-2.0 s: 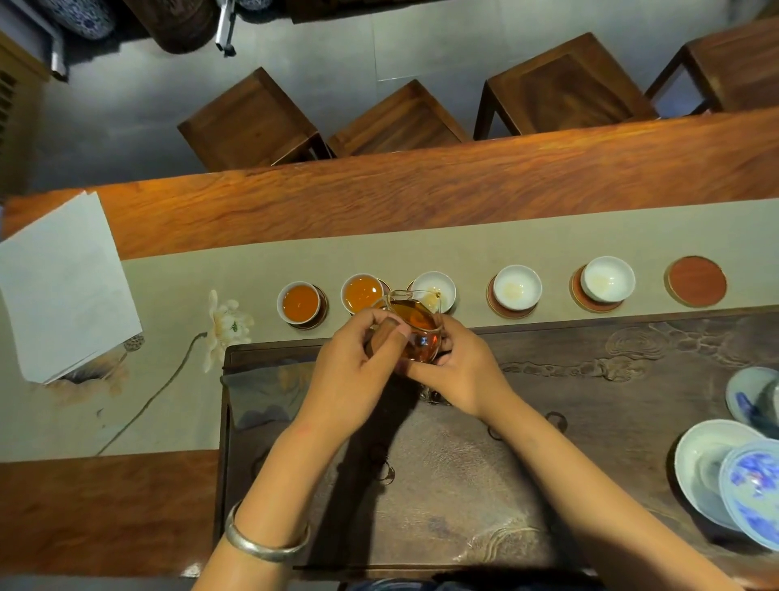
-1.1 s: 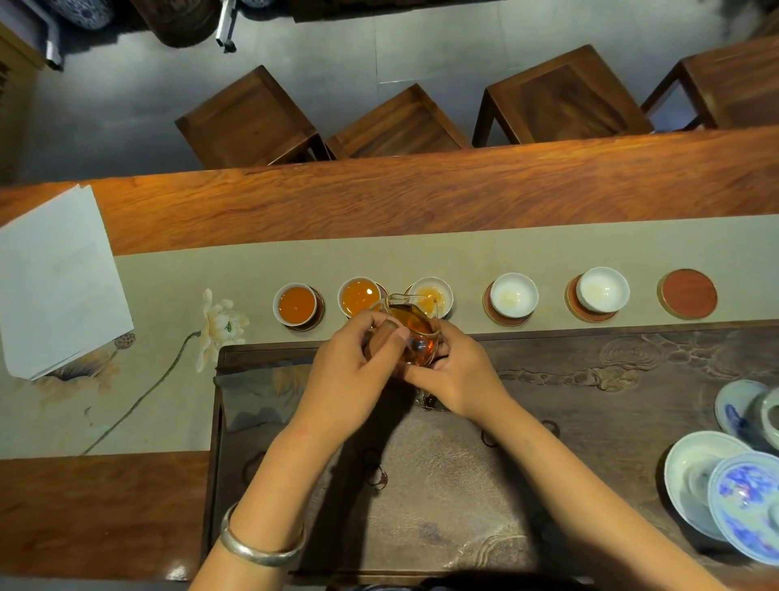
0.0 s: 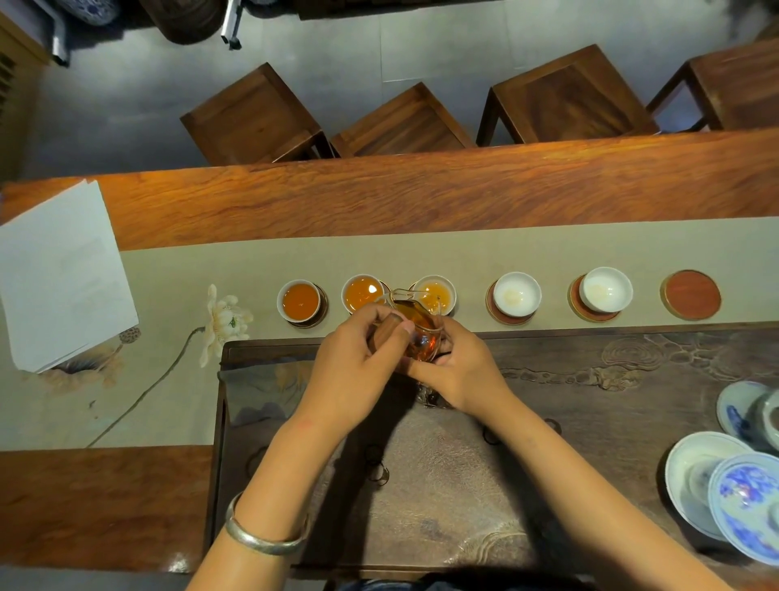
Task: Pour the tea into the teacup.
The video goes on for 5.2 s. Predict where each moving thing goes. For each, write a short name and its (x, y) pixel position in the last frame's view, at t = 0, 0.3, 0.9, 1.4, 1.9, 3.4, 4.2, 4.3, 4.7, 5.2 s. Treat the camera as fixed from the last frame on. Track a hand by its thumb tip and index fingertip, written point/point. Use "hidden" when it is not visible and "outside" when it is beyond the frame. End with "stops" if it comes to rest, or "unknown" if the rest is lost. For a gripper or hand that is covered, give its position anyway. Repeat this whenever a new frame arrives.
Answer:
glass tea pitcher: (416, 328) (417, 327) (418, 325) (418, 326) (416, 329) (543, 355) (538, 332) (537, 332) (529, 330) (526, 327)
left hand: (407, 321)/(410, 323) (409, 321)/(411, 323) (413, 315)/(415, 321) (412, 316)/(413, 320) (409, 319)/(411, 323) (526, 379)/(538, 392) (530, 333)/(539, 347) (528, 331)/(537, 345) (520, 326)/(525, 335) (519, 319)/(521, 331)
right hand: (389, 360)/(399, 315) (391, 359)/(402, 322) (392, 358)/(401, 324) (393, 359)/(403, 325) (393, 361)/(402, 327) (519, 401)/(530, 336) (504, 369)/(515, 318) (506, 369)/(513, 318) (502, 366)/(506, 318) (501, 360)/(501, 315)

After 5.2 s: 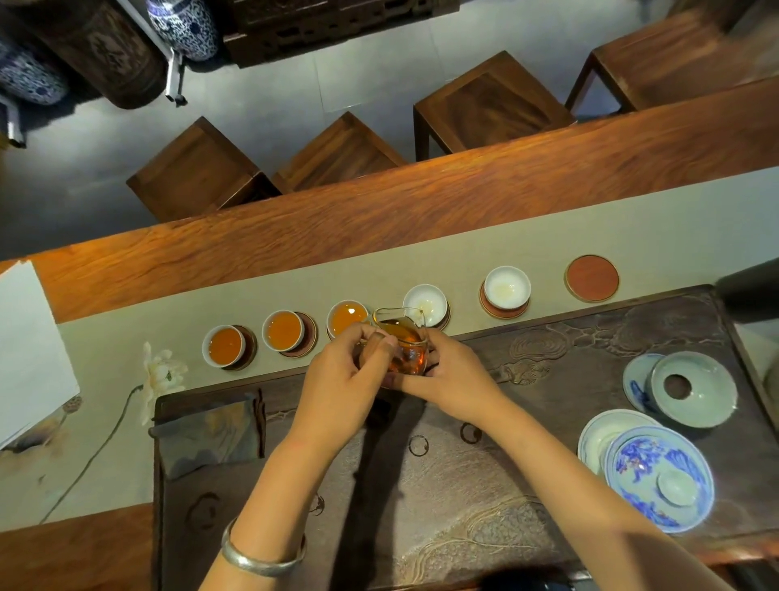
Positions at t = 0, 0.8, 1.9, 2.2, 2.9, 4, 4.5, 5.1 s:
left hand: (391, 336)/(396, 347) (388, 332)/(394, 342) (389, 325)/(392, 338) (388, 325)/(392, 338) (385, 323)/(389, 334) (389, 315)/(386, 336) stops

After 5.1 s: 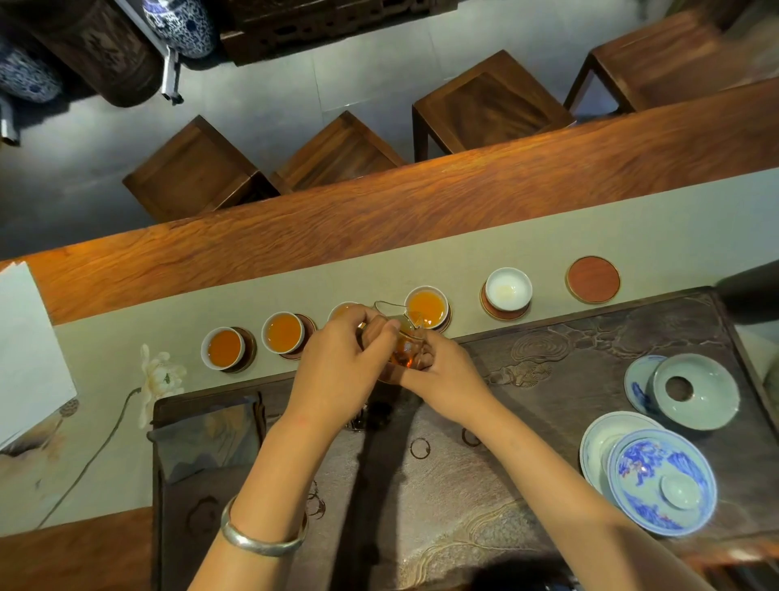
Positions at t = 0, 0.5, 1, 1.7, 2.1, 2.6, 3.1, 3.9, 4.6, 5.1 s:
glass tea pitcher: (402, 338) (400, 341) (420, 336) (486, 323) (487, 318) (482, 309) (491, 305) stops
left hand: (393, 318)/(387, 340) (391, 328)/(391, 347) (400, 353)/(411, 366) (465, 325)/(476, 337) (472, 311)/(480, 322) (477, 297)/(474, 309) (488, 288)/(482, 300) (498, 282)/(487, 296) (504, 278)/(494, 292) (508, 276)/(491, 293)
right hand: (373, 369)/(388, 338) (373, 374)/(388, 337) (401, 380)/(418, 317) (455, 363)/(477, 317) (459, 351)/(476, 313) (452, 336)/(467, 307) (466, 327)/(469, 302) (462, 323)/(468, 302) (461, 322)/(471, 305) (469, 318)/(469, 306)

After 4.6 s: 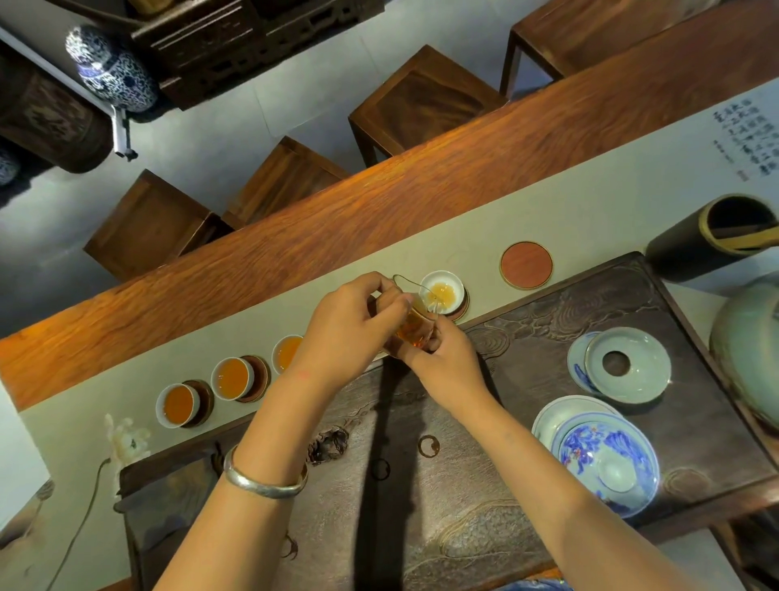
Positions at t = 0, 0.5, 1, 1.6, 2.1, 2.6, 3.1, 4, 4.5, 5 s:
glass tea pitcher: (411, 316) (414, 316) (414, 316) (418, 315) (417, 314) (416, 312) (416, 312) (417, 312) (412, 320) (369, 358)
left hand: (406, 293)/(399, 309) (411, 290)/(399, 310) (415, 287)/(397, 310) (423, 284)/(407, 303) (424, 283)/(406, 303) (424, 280)/(406, 300) (429, 277)/(415, 295) (430, 279)/(411, 300) (390, 315)/(394, 335) (343, 391)/(354, 404)
right hand: (384, 341)/(402, 317) (385, 337)/(400, 319) (388, 336)/(400, 319) (387, 335)/(402, 320) (387, 337)/(401, 324) (390, 335)/(399, 319) (392, 332)/(401, 319) (392, 333)/(403, 319) (385, 359)/(415, 309) (361, 403)/(383, 322)

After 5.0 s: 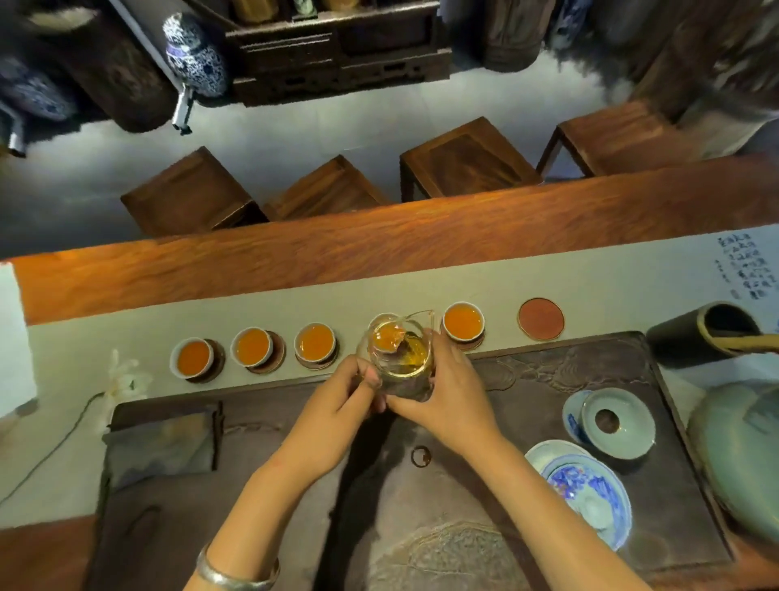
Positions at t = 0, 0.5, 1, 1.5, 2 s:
glass tea pitcher: (399, 355) (190, 474) (74, 559) (92, 553) (98, 550)
left hand: (374, 374)/(380, 388) (155, 531)/(165, 546) outside outside outside
right hand: (379, 394)/(414, 329) (183, 529)/(209, 414) outside/(105, 502) outside/(119, 501) outside/(131, 491)

